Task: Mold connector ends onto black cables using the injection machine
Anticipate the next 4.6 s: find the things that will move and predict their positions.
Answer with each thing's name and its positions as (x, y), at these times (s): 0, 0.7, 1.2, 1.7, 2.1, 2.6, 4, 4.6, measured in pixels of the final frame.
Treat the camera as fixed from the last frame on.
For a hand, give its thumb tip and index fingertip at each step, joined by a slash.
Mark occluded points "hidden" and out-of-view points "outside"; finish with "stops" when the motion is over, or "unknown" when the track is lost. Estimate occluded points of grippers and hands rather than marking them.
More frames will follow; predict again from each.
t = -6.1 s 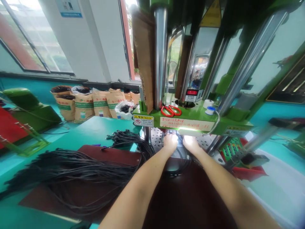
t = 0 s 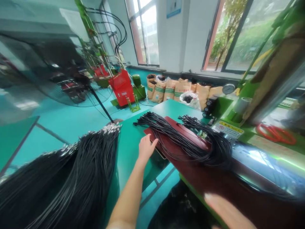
bundle of black cables with molded ends: (191, 146) (190, 133) (189, 135) (189, 141) stops
bundle of black cables with silver connectors: (43, 184) (43, 184) (43, 184) (43, 184) outside outside outside outside
left hand: (157, 140)/(152, 136) (180, 119)/(172, 116) (178, 120)/(172, 117) (77, 193)/(61, 180) (60, 227)/(60, 202) (35, 206)/(42, 191) outside/(60, 209) (2, 180)/(18, 168)
right hand: (211, 205)/(208, 187) (181, 158)/(178, 148) (177, 166)/(173, 157) (177, 167)/(174, 157) (178, 167)/(176, 157) (178, 167)/(176, 157) (178, 166)/(176, 158) (171, 164)/(169, 159)

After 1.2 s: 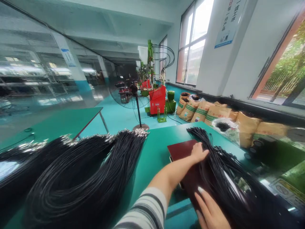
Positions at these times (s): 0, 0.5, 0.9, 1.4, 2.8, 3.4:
bundle of black cables with molded ends: (222, 175) (223, 185) stops
bundle of black cables with silver connectors: (67, 175) (67, 175) (58, 197) (61, 187) (60, 205) (64, 179)
left hand: (209, 150)/(202, 143) (108, 180)/(103, 163) (90, 203)/(96, 181) (88, 175)/(93, 165) (67, 211)/(94, 187) (86, 149)/(93, 144)
right hand: (199, 209)/(195, 194) (198, 211)/(196, 195) (200, 212)/(198, 196) (199, 212)/(198, 196) (200, 210)/(198, 197) (192, 203)/(190, 194)

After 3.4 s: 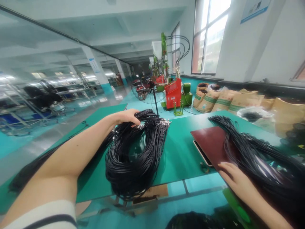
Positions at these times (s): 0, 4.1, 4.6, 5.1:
bundle of black cables with silver connectors: (131, 140) outside stops

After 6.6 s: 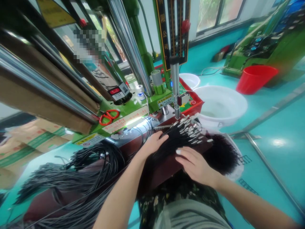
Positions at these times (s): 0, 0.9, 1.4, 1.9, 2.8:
bundle of black cables with silver connectors: (145, 159) (151, 158) (149, 160) (135, 171) (129, 168)
left hand: (168, 136)/(165, 140) (181, 138)/(177, 136) (178, 158)/(170, 134) (140, 186)/(141, 164) (144, 161)/(141, 151)
right hand: (185, 162)/(175, 158) (182, 150)/(177, 150) (195, 135)/(192, 135) (184, 147)/(181, 146) (184, 140)/(171, 137)

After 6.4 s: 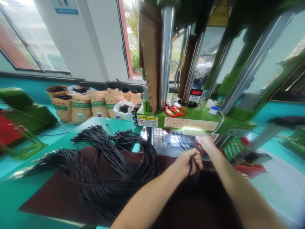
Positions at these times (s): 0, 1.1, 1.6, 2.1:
small bunch of black cables: (188, 153) (160, 218) (128, 145) hidden
metal connector fixture bar: (191, 135) (190, 151) (193, 155) hidden
left hand: (196, 149)/(198, 153) (170, 224)/outside (130, 130)/(134, 134) (104, 135)/(93, 136)
right hand: (200, 127)/(199, 130) (208, 152)/(207, 152) (206, 162)/(205, 155) unknown

